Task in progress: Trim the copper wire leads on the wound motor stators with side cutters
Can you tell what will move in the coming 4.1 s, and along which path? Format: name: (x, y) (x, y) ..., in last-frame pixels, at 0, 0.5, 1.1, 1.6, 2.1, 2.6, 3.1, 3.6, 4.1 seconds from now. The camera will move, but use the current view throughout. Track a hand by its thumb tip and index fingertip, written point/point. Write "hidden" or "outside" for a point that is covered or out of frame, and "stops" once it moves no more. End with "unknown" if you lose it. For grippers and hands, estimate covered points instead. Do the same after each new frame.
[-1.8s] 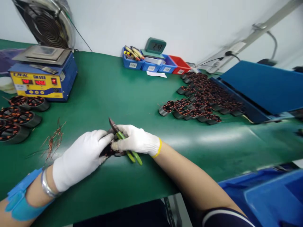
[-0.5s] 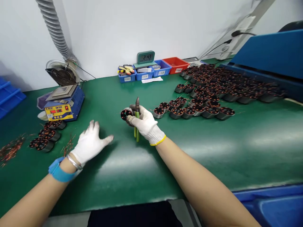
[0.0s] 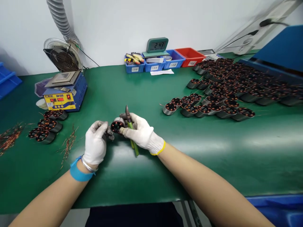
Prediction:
green-handled side cutters: (131, 128) (131, 130) (130, 130) (127, 135) (131, 138) (114, 150) (113, 152) (131, 122) (130, 130)
copper-wound motor stator: (118, 126) (118, 129) (119, 128) (115, 133) (112, 134) (111, 139) stops
left hand: (107, 121)/(105, 128) (80, 116)/(82, 124) (111, 126)/(104, 132) (105, 121)/(101, 129) (118, 131)/(117, 131) (107, 121)/(107, 123) (105, 117)/(101, 112) (112, 131)/(111, 118) (112, 131)/(113, 118)
right hand: (119, 128)/(122, 117) (120, 131)/(121, 121) (119, 127)/(123, 119) (115, 133)/(118, 124) (119, 131)/(121, 125) (120, 153)/(110, 146) (119, 153)/(107, 145) (130, 131)/(124, 121) (137, 134)/(130, 122)

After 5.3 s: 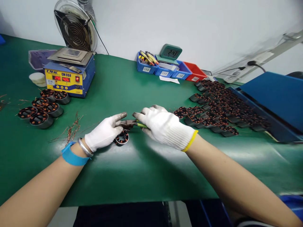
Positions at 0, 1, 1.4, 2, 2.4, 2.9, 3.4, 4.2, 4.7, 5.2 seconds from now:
green-handled side cutters: (136, 124) (144, 119) (140, 121) (114, 144) (179, 131) (138, 141) stops
copper-wound motor stator: (122, 137) (122, 133) (122, 133) (120, 132) (182, 128) (220, 133) hidden hidden hidden hidden
pile of wound stators: (218, 110) (218, 110) (218, 110) (218, 110) (218, 110) (218, 110) (227, 110) (240, 107) (247, 107) (246, 107)
left hand: (126, 129)/(128, 113) (127, 126)/(122, 110) (127, 126)/(122, 110) (110, 110)/(104, 99) (128, 125)/(121, 111) (130, 126)/(119, 112) (128, 126)/(119, 115) (127, 132)/(122, 121) unknown
right hand: (143, 127)/(135, 116) (146, 123)/(143, 115) (143, 124)/(141, 117) (123, 146)/(116, 133) (183, 135)/(184, 128) (142, 127)/(147, 112) (186, 103)/(190, 99) (205, 128)/(206, 117) (182, 107)/(185, 100) (176, 92)/(180, 89)

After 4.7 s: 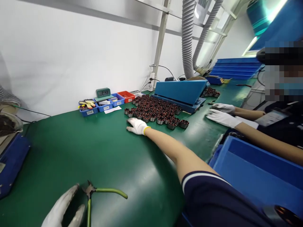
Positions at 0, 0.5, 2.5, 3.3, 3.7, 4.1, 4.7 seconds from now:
copper-wound motor stator: hidden hidden hidden hidden (58, 219) (60, 206) (59, 208)
pile of wound stators: (155, 112) (156, 111) hidden hidden hidden (135, 127) (135, 127)
right hand: (127, 130)/(127, 122) (119, 120)/(121, 116) unknown

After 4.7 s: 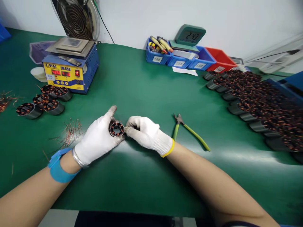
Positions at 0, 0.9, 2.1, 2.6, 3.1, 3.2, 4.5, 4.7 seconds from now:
copper-wound motor stator: (116, 129) (120, 135) (117, 134) (117, 133) (115, 132) (114, 133) (109, 132) (109, 131)
left hand: (123, 133)/(114, 107) (120, 138)/(123, 109) (125, 137)/(114, 107) (123, 138)/(117, 110) (116, 136)/(116, 113) (114, 136)/(118, 118) (119, 140)/(115, 128) (120, 142)/(114, 127)
right hand: (126, 129)/(128, 133) (128, 118)/(129, 122) (120, 125)/(120, 127) (130, 132)/(134, 134) (141, 134)/(138, 115) (125, 154)/(120, 122) (140, 127)/(135, 124) (136, 135)/(131, 111)

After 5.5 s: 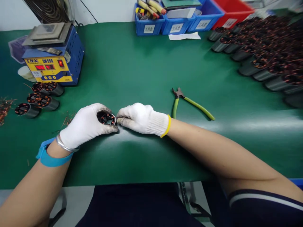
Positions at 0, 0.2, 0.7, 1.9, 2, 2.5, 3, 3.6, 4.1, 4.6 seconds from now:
copper-wound motor stator: (107, 119) (109, 121) (110, 121) (117, 121) (117, 121) (111, 120) (110, 112) (115, 126) (112, 129) (108, 124)
left hand: (119, 126)/(111, 115) (117, 124)/(115, 110) (117, 125)/(115, 114) (119, 122)/(121, 119) (118, 122)/(121, 118) (116, 123)/(111, 100) (113, 118)/(110, 103) (115, 117)/(119, 126) (114, 113)/(119, 118) (95, 106)/(107, 103)
right hand: (118, 120)/(119, 122) (123, 117)/(127, 121) (121, 113)/(131, 119) (115, 124)/(122, 124) (114, 123)/(122, 124) (119, 120)/(120, 121) (117, 117)/(120, 116) (120, 120)/(124, 119) (117, 124)/(121, 123) (118, 121)/(121, 123)

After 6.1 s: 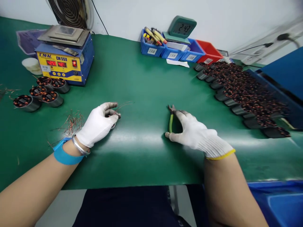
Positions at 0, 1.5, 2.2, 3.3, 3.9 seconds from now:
green-handled side cutters: (172, 118) (169, 125) (135, 113) (138, 104) (134, 107)
copper-wound motor stator: (113, 122) (111, 123) (112, 124) (115, 123) (121, 124)
left hand: (118, 116)/(117, 106) (119, 113)/(114, 100) (118, 113)/(112, 99) (121, 127)/(115, 98) (127, 127)/(125, 116)
right hand: (165, 132)/(173, 109) (176, 142)/(178, 116) (145, 122)/(136, 105) (134, 116)/(131, 111) (123, 125)/(127, 115)

